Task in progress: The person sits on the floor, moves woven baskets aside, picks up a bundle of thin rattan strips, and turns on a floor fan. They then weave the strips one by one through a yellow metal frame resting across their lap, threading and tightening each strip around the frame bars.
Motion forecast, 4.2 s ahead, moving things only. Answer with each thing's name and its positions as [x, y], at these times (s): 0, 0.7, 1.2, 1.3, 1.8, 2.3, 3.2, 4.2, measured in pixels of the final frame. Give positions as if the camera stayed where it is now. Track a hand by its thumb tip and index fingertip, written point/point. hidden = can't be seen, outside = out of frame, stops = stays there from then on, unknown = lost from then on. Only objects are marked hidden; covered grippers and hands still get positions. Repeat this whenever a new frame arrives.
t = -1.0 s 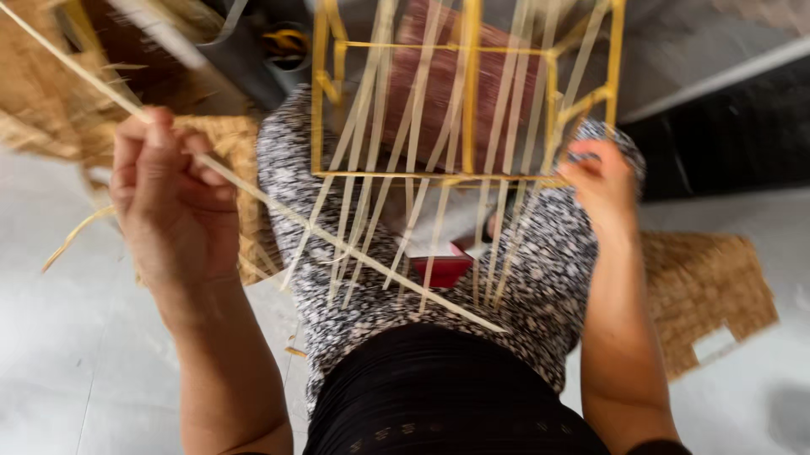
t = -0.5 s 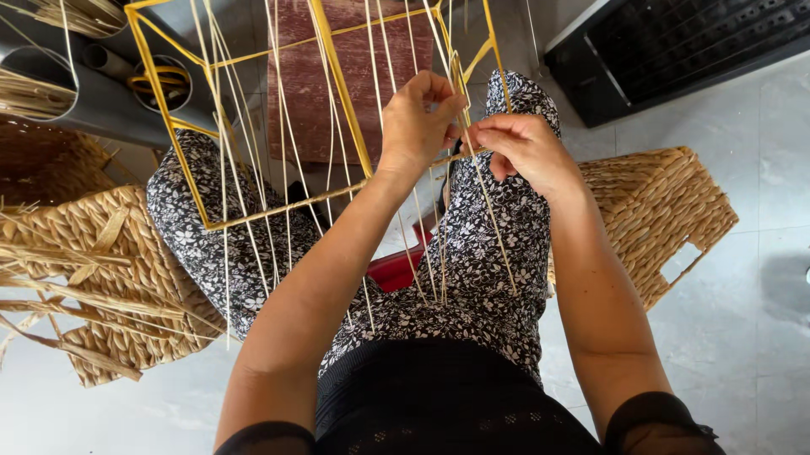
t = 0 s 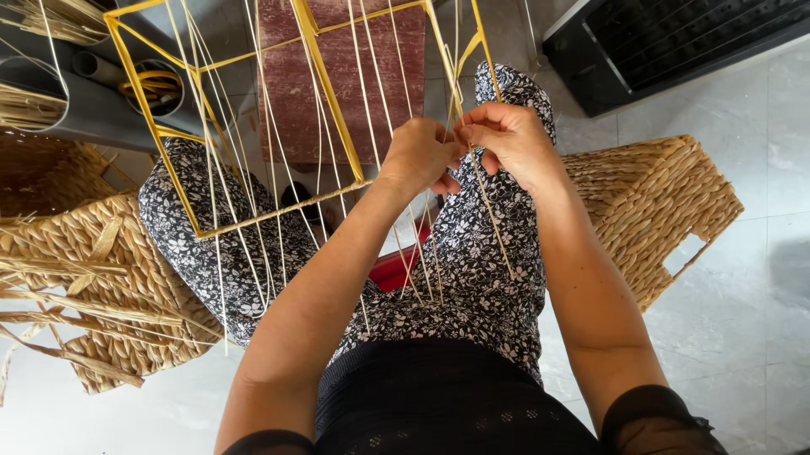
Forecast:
thin pale rattan strip: [463, 126] [518, 78] [485, 73] [479, 72] [457, 130] [458, 148] [458, 144] [454, 141]
flat tan binding strip: [453, 101] [447, 76] [437, 78] [435, 75] [435, 81] [432, 84] hidden hidden
left hand: [463, 147]/[455, 148] [454, 135]/[451, 144] [452, 136]/[446, 142] [452, 135]/[445, 141] [451, 137]/[448, 138] [451, 140]/[445, 135] [452, 143]/[463, 140] [461, 141]/[454, 142]
right hand: [465, 130]/[460, 128] outside/[572, 6] unknown

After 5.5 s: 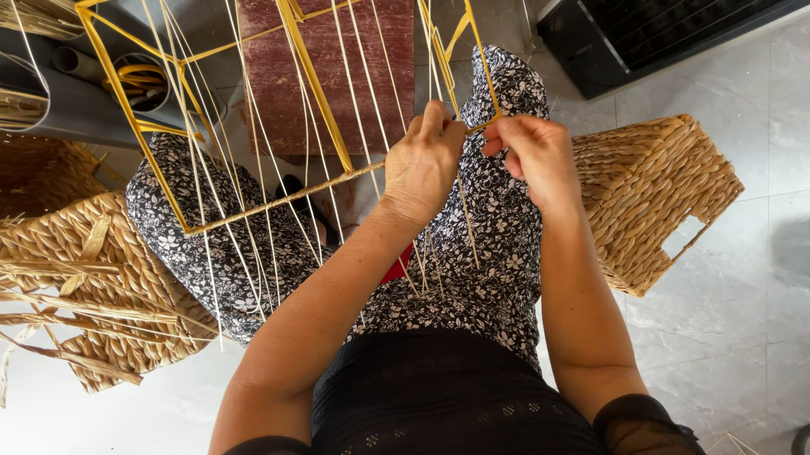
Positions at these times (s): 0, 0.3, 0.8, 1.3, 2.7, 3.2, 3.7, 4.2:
yellow metal frame: [308, 73] [306, 72] [306, 73] [308, 70] [342, 35] [316, 53] [297, 75] [301, 79]
thin pale rattan strip: [447, 126] [447, 125] [451, 120] [448, 109] [476, 63] [461, 119] hidden hidden
thin pale rattan strip: hidden hidden hidden hidden [67, 313] [244, 175] [469, 97] [489, 105]
flat tan binding strip: hidden hidden [464, 125] [453, 90] hidden [439, 72] [447, 87] [442, 68]
left hand: [449, 143]/[455, 133] [456, 132]/[450, 129] [465, 131]/[462, 122] [463, 110]/[462, 114] [16, 317]/[35, 320] [265, 193]/[260, 190] [451, 60]/[438, 68] [455, 126]/[454, 125]
right hand: [499, 120]/[486, 127] [466, 148]/[463, 144] [487, 119]/[476, 125] [477, 124]/[474, 107] [480, 92]/[488, 86] [474, 105]/[489, 79] [485, 102]/[461, 121] [469, 105]/[452, 112]

